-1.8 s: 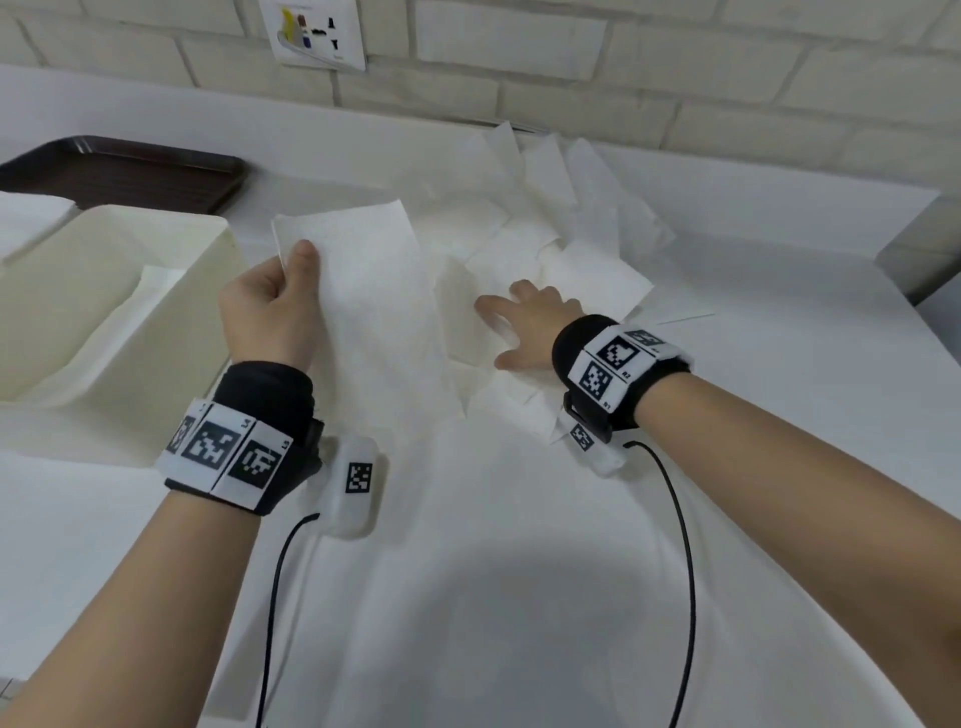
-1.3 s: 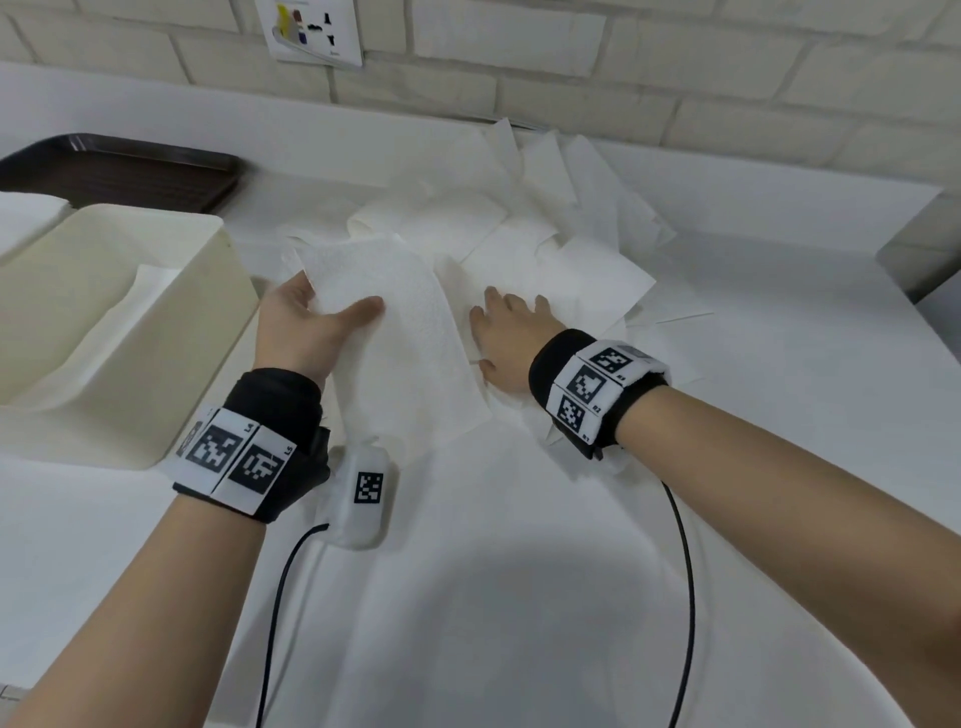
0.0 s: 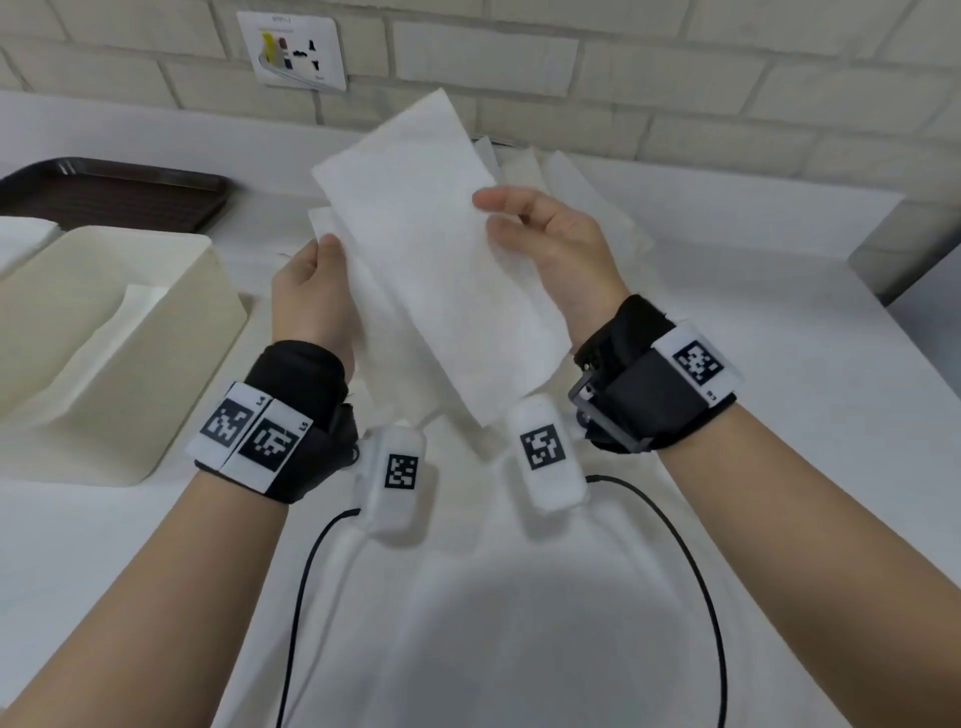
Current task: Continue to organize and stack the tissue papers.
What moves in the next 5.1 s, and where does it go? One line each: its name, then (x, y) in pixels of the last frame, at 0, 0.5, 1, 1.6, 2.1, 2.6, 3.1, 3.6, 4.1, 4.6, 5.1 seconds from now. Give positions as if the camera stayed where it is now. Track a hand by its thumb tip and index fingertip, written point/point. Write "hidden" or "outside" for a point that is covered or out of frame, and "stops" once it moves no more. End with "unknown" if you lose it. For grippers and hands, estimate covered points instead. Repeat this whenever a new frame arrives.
stack of white tissue papers: (383, 345) (442, 330) (383, 340) (338, 320) (318, 308) (377, 304) (398, 292) (478, 296) (542, 300) (727, 262) (749, 303)
white tissue paper: hidden hidden (484, 316) (486, 289) (501, 262) (461, 291) hidden hidden hidden hidden hidden
white tissue paper: hidden hidden hidden hidden hidden (570, 301) (560, 244) hidden hidden hidden hidden
left hand: (330, 237)/(363, 253) (409, 285)/(357, 237) (347, 308)/(301, 235) (300, 316)/(290, 249) (267, 303)/(259, 230) (370, 183)/(421, 229) (339, 234)/(371, 255) (431, 227)/(470, 251) (533, 308)/(507, 252) (675, 297)/(662, 233) (698, 323)/(681, 261)
right hand: (483, 228)/(470, 198) (488, 295)/(477, 272) (532, 384)/(499, 355) (531, 240)/(531, 240) (556, 181)/(547, 184) (505, 159)/(515, 161) (569, 185)/(582, 198) (542, 185)/(551, 175) (554, 290)/(568, 258) (754, 291)/(787, 263) (772, 342)/(812, 323)

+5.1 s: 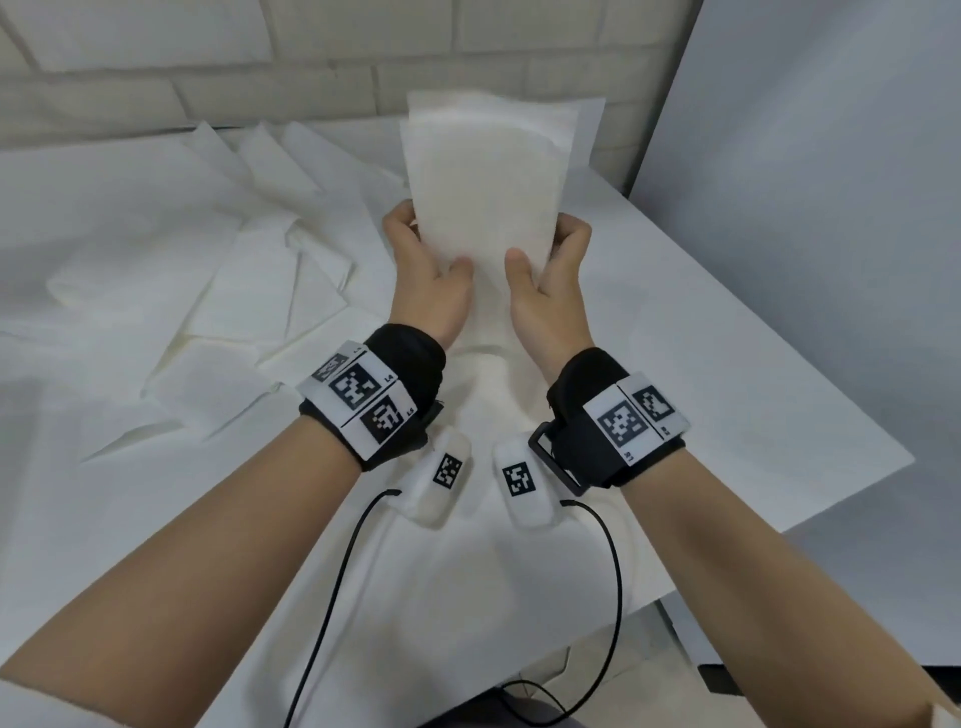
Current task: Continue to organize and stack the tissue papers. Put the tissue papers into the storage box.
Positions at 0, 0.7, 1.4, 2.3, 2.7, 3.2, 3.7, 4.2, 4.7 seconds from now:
stack of white tissue papers: (488, 225) (487, 233) (498, 246) (479, 283) (478, 315) (462, 259) (235, 323) outside outside
left hand: (457, 256)/(423, 204) (453, 247)/(441, 216) (466, 277)/(452, 236) (437, 273)/(432, 230) (439, 327)/(440, 304) (401, 266)/(363, 264) (199, 375)/(195, 318) outside outside
right hand: (516, 253)/(537, 227) (515, 250)/(523, 228) (520, 275)/(531, 248) (554, 258)/(515, 234) (549, 293)/(510, 273) (509, 263)/(486, 247) (271, 296)/(271, 250) outside outside

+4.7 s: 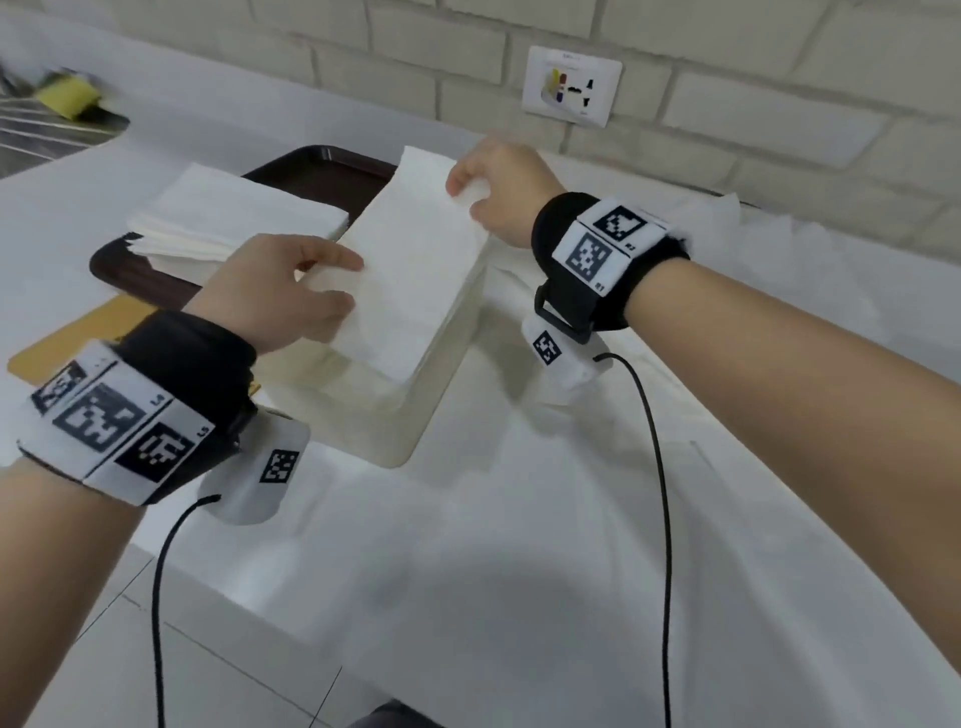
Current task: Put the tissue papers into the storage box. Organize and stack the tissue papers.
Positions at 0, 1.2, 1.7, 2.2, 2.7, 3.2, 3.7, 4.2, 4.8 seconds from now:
stack of white tissue papers: (408, 267) (392, 342) (406, 339) stops
stack of white tissue papers: hidden hidden hidden hidden (667, 418) (708, 379) (753, 332) (717, 330) (628, 383)
left hand: (349, 290)/(369, 257) (374, 385)/(369, 366) (393, 345)/(377, 370) (597, 353)/(593, 370) (651, 433)/(641, 396) (694, 349)/(690, 359) (719, 317)/(649, 253) (686, 330)/(687, 343) (600, 361)/(614, 314)
right hand: (487, 195)/(449, 181) (421, 295)/(417, 290) (428, 258)/(416, 265) (659, 421)/(666, 390) (687, 435)/(661, 423) (714, 380)/(731, 379) (796, 331)/(770, 340) (727, 438)/(741, 383) (780, 463)/(771, 408)

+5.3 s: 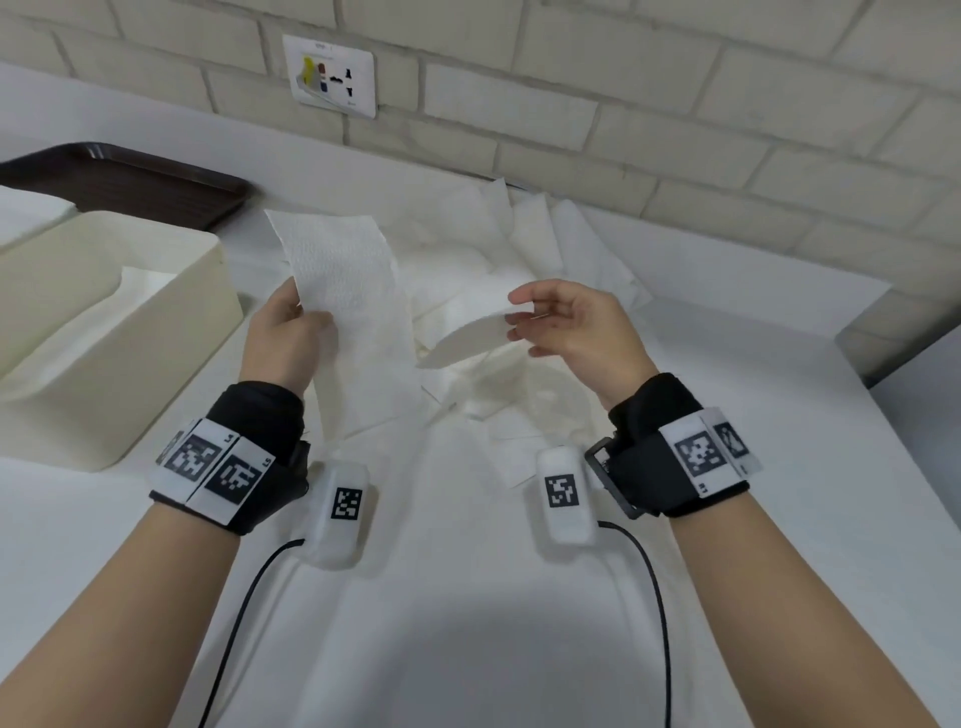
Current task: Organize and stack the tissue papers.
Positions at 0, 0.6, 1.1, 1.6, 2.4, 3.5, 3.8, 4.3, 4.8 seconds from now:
stack of white tissue papers: (354, 318) (383, 329) (464, 342) (400, 345) (407, 350) (404, 363) (482, 318) (460, 345) (509, 327)
white tissue paper: (473, 318) (472, 281) hidden hidden hidden hidden hidden hidden hidden
white tissue paper: hidden hidden hidden (502, 348) (504, 325) (528, 274) hidden hidden hidden
left hand: (328, 327)/(346, 274) (386, 309)/(419, 280) (427, 282)/(443, 288) (365, 321)/(380, 301) (366, 326)/(386, 306) (384, 303)/(418, 299) (439, 275)/(478, 289) (457, 292)/(419, 240) (487, 336)/(475, 301)
right hand: (521, 328)/(507, 301) (533, 224)/(533, 250) (522, 271)/(516, 288) (503, 375)/(533, 345) (541, 317)/(528, 298) (592, 235)/(580, 248) (555, 259)/(546, 266) (503, 284)/(513, 274) (516, 323)/(550, 292)

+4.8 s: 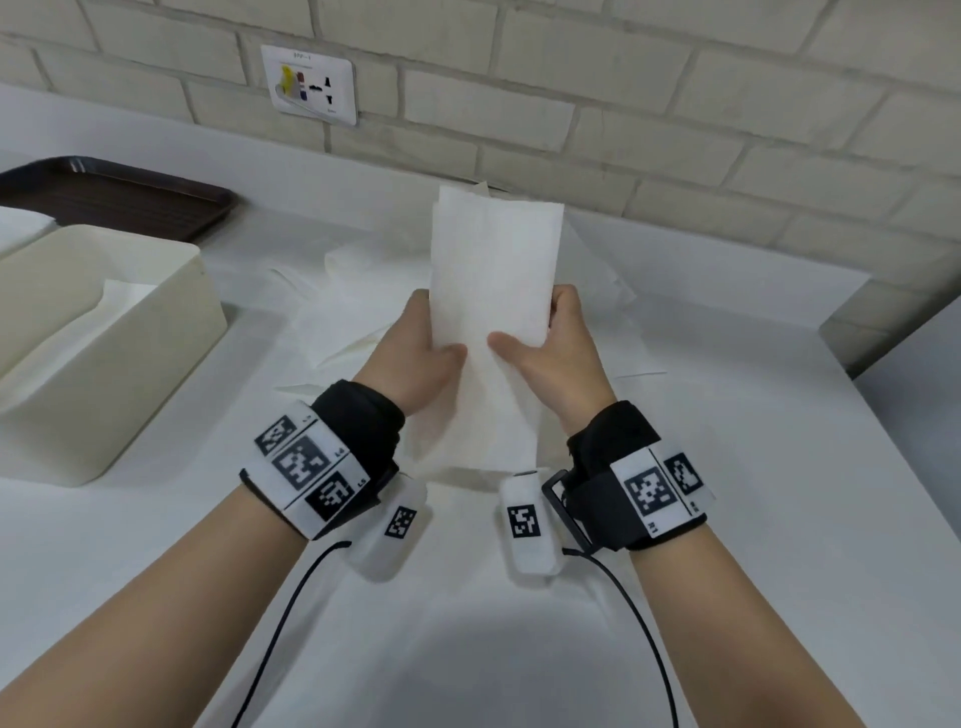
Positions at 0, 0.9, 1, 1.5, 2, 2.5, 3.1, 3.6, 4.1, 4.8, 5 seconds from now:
stack of white tissue papers: (488, 327) (674, 364) (679, 358) (706, 371) (713, 390) (713, 377) (710, 382) (660, 442) (640, 380) (281, 347) (159, 319)
left hand: (466, 337)/(454, 303) (625, 393)/(622, 357) (630, 378)/(628, 345) (654, 364)/(654, 344) (652, 403)/(669, 361) (660, 395)/(670, 360) (682, 344)/(643, 250) (625, 445)/(619, 424) (603, 350)/(585, 348) (262, 346)/(241, 277) (109, 317)/(103, 276)
right hand: (495, 323)/(526, 291) (685, 408)/(700, 388) (689, 395)/(712, 375) (706, 394)/(743, 369) (746, 395)/(853, 315) (717, 411)/(745, 380) (780, 397)/(764, 373) (741, 461)/(718, 420) (683, 377)/(680, 353) (324, 253)/(311, 224) (221, 222)/(200, 199)

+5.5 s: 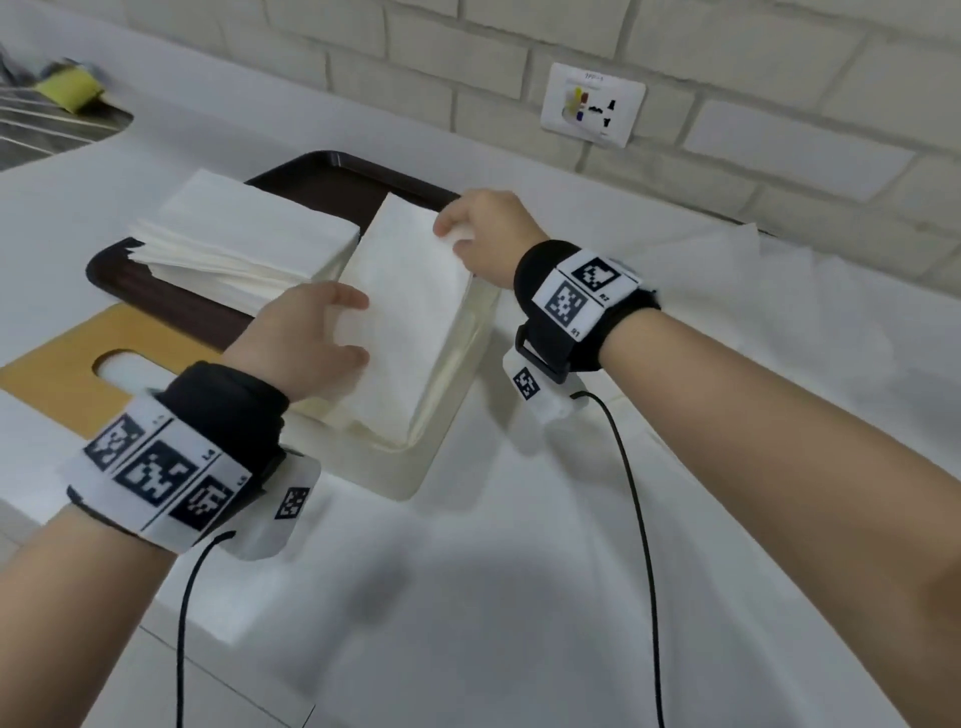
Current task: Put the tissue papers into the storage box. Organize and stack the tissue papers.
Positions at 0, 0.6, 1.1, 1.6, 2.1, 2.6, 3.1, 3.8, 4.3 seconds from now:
stack of white tissue papers: (398, 312) (408, 368) (409, 368) (421, 352) stops
white tissue paper: hidden hidden hidden hidden hidden (786, 519) (874, 449) (806, 420) (795, 407)
left hand: (364, 346)/(368, 295) (347, 380)/(362, 369) (378, 400)/(394, 374) (414, 372)/(418, 388) (678, 446)/(682, 456) (770, 516)/(767, 462) (839, 393)/(823, 413) (789, 370)/(803, 374) (752, 363)/(788, 370)
right hand: (469, 229)/(434, 218) (455, 323)/(451, 333) (440, 313)/(433, 302) (466, 280)/(442, 279) (736, 497)/(721, 472) (791, 515)/(773, 512) (877, 448)/(892, 417) (813, 513)/(806, 459) (786, 521)/(751, 480)

